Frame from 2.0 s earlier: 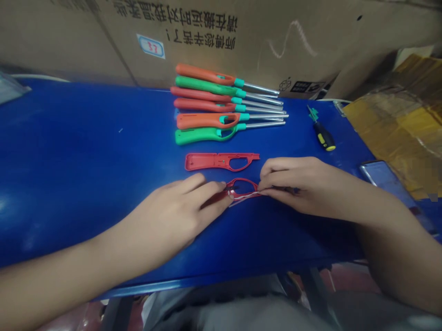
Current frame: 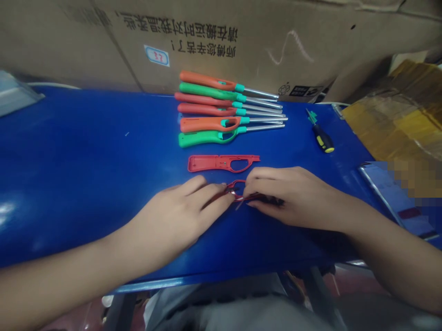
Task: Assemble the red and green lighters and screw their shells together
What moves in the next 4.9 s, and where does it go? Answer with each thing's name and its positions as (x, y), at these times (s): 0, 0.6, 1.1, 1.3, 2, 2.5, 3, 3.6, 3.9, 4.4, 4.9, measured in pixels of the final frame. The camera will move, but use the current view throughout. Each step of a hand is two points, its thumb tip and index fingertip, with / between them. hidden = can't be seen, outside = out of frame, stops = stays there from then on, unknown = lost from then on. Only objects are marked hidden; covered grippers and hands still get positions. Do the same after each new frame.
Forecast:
small green plastic trigger: (312, 118) (312, 118) (312, 118) (312, 118) (312, 118) (312, 118) (312, 118) (319, 122) (338, 115) (280, 149) (275, 150)
left hand: (212, 211)/(233, 197) (211, 211)/(232, 199) (212, 210)/(231, 200) (212, 209)/(231, 200) (209, 209)/(230, 199) (210, 209)/(234, 197) (209, 205)/(232, 196) (206, 200)/(233, 194) (208, 202)/(233, 196) (217, 205)/(232, 197) (217, 203)/(232, 196)
right hand: (255, 202)/(249, 203) (251, 203)/(252, 206) (247, 201)/(245, 202) (246, 199)/(245, 201) (248, 201)/(248, 201) (247, 200)/(245, 202) (312, 115)/(306, 109) (313, 123)/(317, 116) (328, 119)/(327, 116) (282, 158)/(278, 145) (287, 154)/(285, 158)

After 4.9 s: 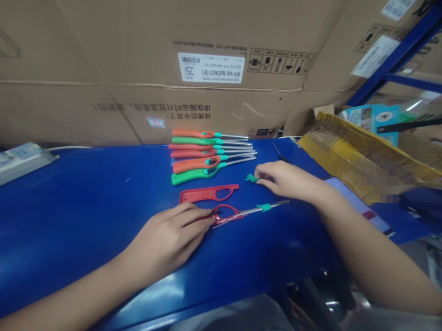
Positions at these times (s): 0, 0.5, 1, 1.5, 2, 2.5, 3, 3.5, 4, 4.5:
small green plastic trigger: (251, 178) (249, 185) (246, 183) (250, 182) (253, 181) (254, 180) (228, 201) (221, 213) stops
right hand: (260, 181)/(259, 184) (257, 189)/(254, 187) (254, 184)/(254, 186) (256, 183)/(247, 182) (256, 181)/(249, 183) (258, 180)/(260, 183) (239, 203)/(237, 207) (232, 214)/(233, 219) stops

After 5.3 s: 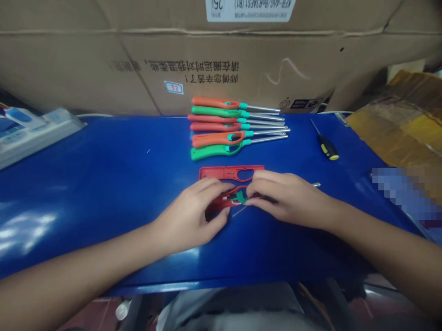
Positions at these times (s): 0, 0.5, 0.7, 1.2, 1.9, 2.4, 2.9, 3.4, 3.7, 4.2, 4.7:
open red lighter body with metal nozzle: (240, 198) (241, 196) (241, 197) (241, 198) (240, 196) (239, 195) (243, 192) (248, 193) (249, 193) (249, 194) (252, 191)
small green plastic trigger: (240, 197) (238, 199) (237, 200) (237, 200) (237, 199) (237, 196) (244, 189) stops
left hand: (231, 208)/(238, 190) (233, 202)/(229, 200) (234, 202)/(226, 202) (233, 202)/(225, 203) (233, 201)/(225, 203) (232, 198)/(237, 196) (231, 206)/(238, 184) (220, 206)/(237, 191) (218, 208)/(244, 200) (216, 208)/(244, 199) (213, 206)/(244, 199)
right hand: (249, 202)/(251, 199) (248, 204)/(239, 190) (249, 204)/(239, 194) (248, 204)/(236, 192) (244, 204)/(236, 193) (246, 200)/(237, 191) (253, 193)/(241, 181) (267, 195)/(260, 196) (268, 204)/(257, 204) (265, 208)/(255, 207) (289, 145)/(289, 149)

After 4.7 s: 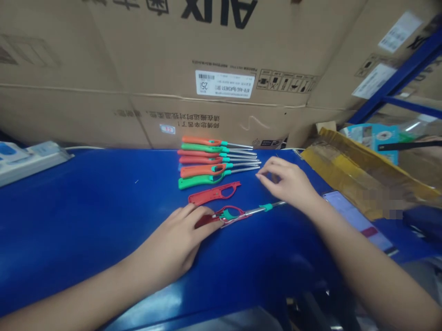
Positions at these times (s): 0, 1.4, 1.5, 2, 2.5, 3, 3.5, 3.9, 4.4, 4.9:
clear gas tank with white valve: hidden hidden hidden (302, 162) (304, 163) (239, 192) (221, 224) (221, 228) (221, 234) (222, 234)
left hand: (198, 233)/(226, 224) (205, 227)/(222, 221) (205, 228)/(222, 222) (208, 230)/(224, 221) (208, 229)/(223, 222) (214, 229)/(220, 204) (221, 231)/(227, 217) (220, 228)/(229, 223) (221, 233)/(222, 248) (222, 232)/(220, 249)
right hand: (259, 176)/(260, 179) (287, 162)/(292, 157) unknown

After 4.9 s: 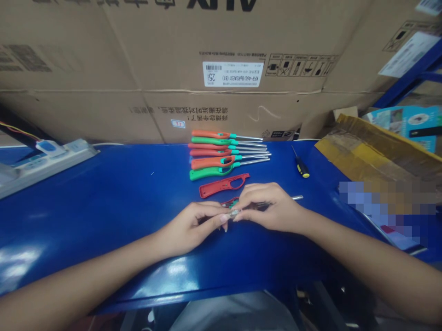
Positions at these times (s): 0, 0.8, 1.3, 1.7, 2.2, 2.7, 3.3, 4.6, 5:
clear gas tank with white valve: (229, 215) (217, 195) (220, 205) (220, 207) (220, 208) (218, 210) (219, 210) (220, 214) (220, 214)
left hand: (231, 217)/(229, 234) (221, 197)/(223, 204) (224, 209)/(220, 208) (226, 212)/(223, 209) (224, 212)/(229, 207) (225, 214)/(229, 208) (226, 215)/(229, 209) (228, 217)/(231, 212) (228, 217)/(232, 211)
right hand: (235, 220)/(235, 218) (236, 218)/(232, 209) (237, 212)/(242, 210) (239, 210)/(241, 211) (240, 213)/(239, 215) (238, 208)/(238, 213) (238, 208)/(238, 212) (237, 209)/(239, 216) (238, 210)/(240, 217)

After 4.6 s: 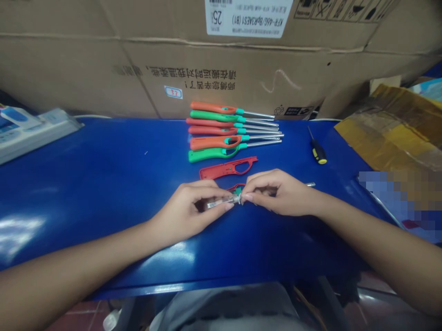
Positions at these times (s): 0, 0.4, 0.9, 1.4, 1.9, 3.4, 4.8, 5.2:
right hand: (243, 198)/(244, 205) (244, 199)/(245, 206) (242, 200)/(245, 206) (240, 196)/(245, 200) (240, 196)/(243, 199) (239, 196)/(241, 196) stops

